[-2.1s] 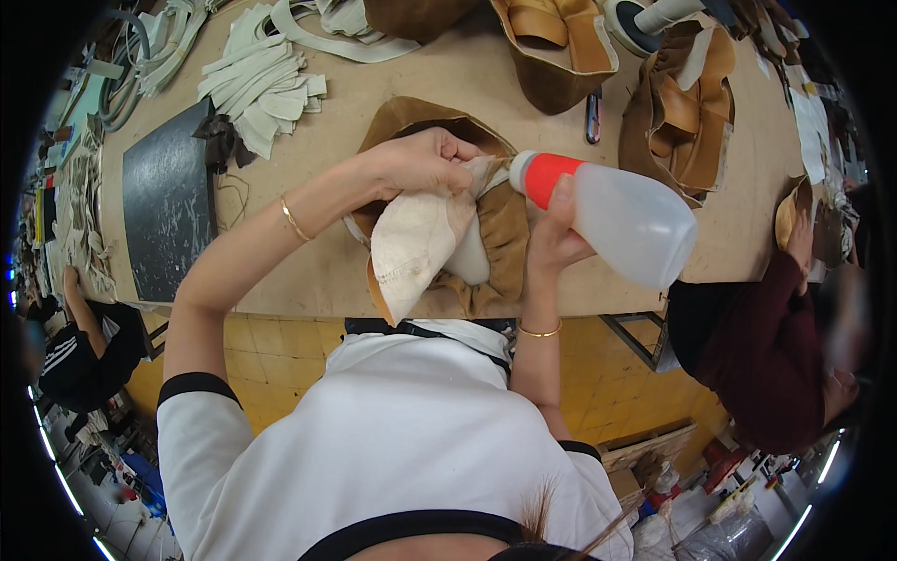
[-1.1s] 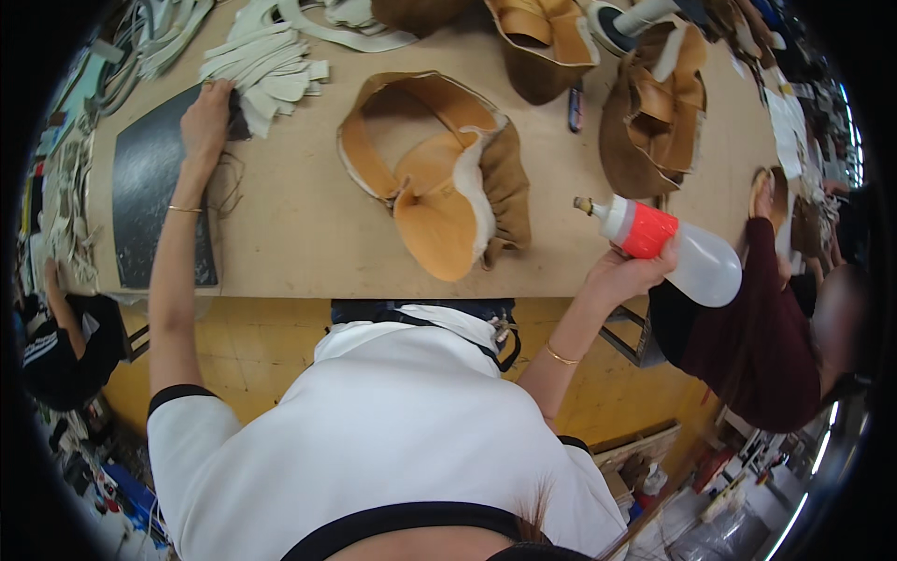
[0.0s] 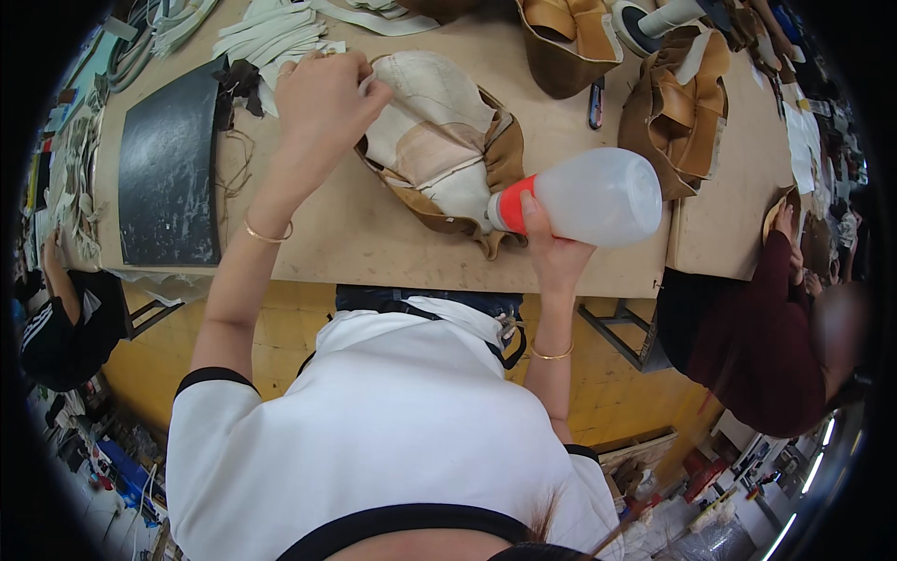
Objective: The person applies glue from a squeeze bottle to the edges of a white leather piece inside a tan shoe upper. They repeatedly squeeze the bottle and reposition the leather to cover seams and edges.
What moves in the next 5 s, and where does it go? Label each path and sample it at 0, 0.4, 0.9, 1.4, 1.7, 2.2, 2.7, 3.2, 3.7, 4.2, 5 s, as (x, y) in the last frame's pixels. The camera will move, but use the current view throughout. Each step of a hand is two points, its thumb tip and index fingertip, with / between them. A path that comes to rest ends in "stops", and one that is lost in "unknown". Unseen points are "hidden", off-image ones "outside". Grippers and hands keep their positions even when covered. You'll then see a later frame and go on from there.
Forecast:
translucent glue squeeze bottle with red band: (582, 199) (606, 219) (550, 150) (574, 166) (517, 158) (498, 124) (512, 129) (563, 153) (506, 142) (494, 143) (560, 127)
tan shoe upper with white lining: (440, 151) (439, 147) (445, 158) (442, 159) (440, 157) (437, 149) (443, 141) (456, 144) (448, 144) (444, 147) (465, 142)
left hand: (369, 81)/(359, 83) (441, 188)/(465, 171) (426, 185)/(443, 165) (402, 196)/(387, 158) (409, 218)/(391, 165) (375, 192)/(383, 122) (379, 185)/(389, 110) (402, 194)/(411, 140) (414, 231)/(416, 226) (413, 233)/(420, 226) (460, 191)/(463, 166)
right hand: (524, 197)/(551, 182) (541, 195)/(570, 185) (488, 177)/(513, 149) (505, 158)/(534, 145) (446, 168)/(473, 148) (436, 144)/(458, 124) (436, 149)/(456, 128) (496, 156)/(519, 142) (451, 187)/(464, 166) (462, 196)/(471, 172) (487, 143)/(522, 117)

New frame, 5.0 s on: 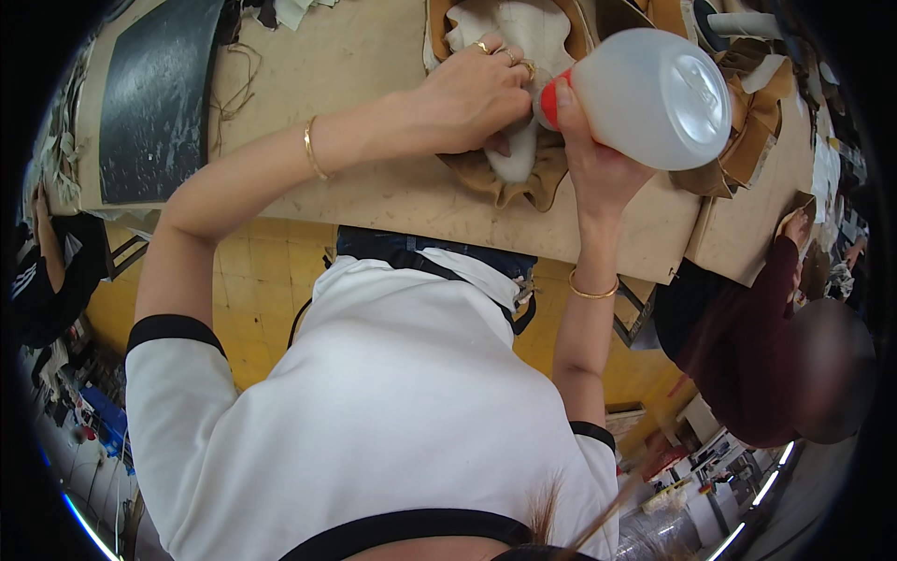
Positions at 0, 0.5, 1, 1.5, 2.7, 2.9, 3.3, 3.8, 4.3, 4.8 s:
translucent glue squeeze bottle with red band: (642, 101) (619, 136) (615, 136) (624, 143) (721, 177) (714, 145) (709, 138) (696, 161) (693, 171) (716, 219)
tan shoe upper with white lining: (513, 87) (516, 87) (523, 84) (522, 88) (524, 85) (529, 82) (530, 85) (529, 87) stops
left hand: (500, 139)/(508, 112) (500, 132)/(508, 103) (493, 136)/(503, 116) (494, 125)/(500, 118) (554, 133)/(563, 101) (558, 131)/(566, 97) (561, 132)/(570, 98) (556, 134)/(565, 103) (558, 132)/(570, 101) (554, 161)/(568, 147)
right hand: (556, 95)/(602, 78) (542, 130)/(575, 110) (542, 159)/(573, 127) (553, 152)/(594, 124) (700, 144)/(711, 148) (676, 112)/(690, 115) (664, 113)/(675, 112) (656, 139)/(667, 139) (653, 155)/(667, 151) (711, 214)/(699, 194)

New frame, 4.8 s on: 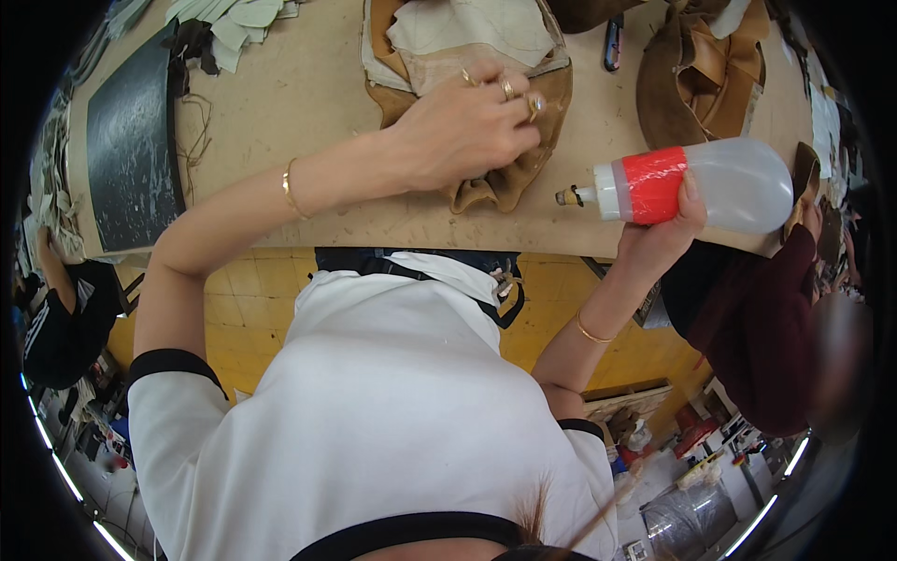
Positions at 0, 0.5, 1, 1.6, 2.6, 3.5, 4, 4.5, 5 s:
translucent glue squeeze bottle with red band: (701, 187) (663, 154) (643, 172) (616, 169) (556, 83) (625, 105) (559, 9) (496, 10) (529, 42)
tan shoe upper with white lining: (469, 81) (472, 89) (471, 94) (469, 93) (459, 87) (457, 86) (444, 82) (437, 85) (446, 67)
left hand: (506, 149)/(519, 132) (495, 192)/(523, 143) (490, 195)/(519, 143) (447, 177)/(453, 147) (417, 181)/(397, 180) (398, 180)/(376, 169) (358, 50)/(347, 15) (359, 47)/(362, 9) (357, 44)/(353, 15)
right hand: (693, 181)/(678, 160) (606, 137)/(637, 131) (579, 162)/(613, 153) (553, 171)/(585, 154) (479, 113)/(489, 89) (571, 123)/(583, 93) outside (410, 24)/(441, 5) (450, 45)/(483, 36)

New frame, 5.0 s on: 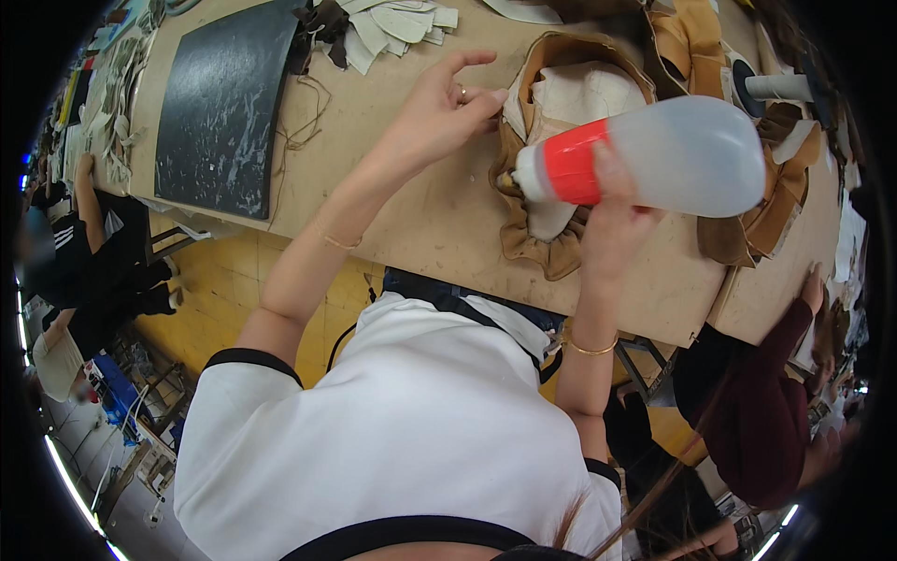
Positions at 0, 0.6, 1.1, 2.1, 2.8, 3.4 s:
translucent glue squeeze bottle with red band: (653, 158) (639, 158) (645, 167) (652, 192) (649, 198) (594, 167)
tan shoe upper with white lining: (569, 147) (574, 145) (567, 142) (566, 146) (569, 142) (525, 104)
left hand: (503, 100)/(498, 67) (498, 148)/(499, 110) (498, 119)/(492, 91) (486, 178)/(484, 150) (489, 197)/(477, 163) (457, 184)/(446, 150)
right hand: (598, 142)/(616, 138) (571, 145)/(603, 136) (581, 165)/(607, 153) (580, 186)/(610, 174) (594, 183)/(613, 177) (547, 202)/(551, 177)

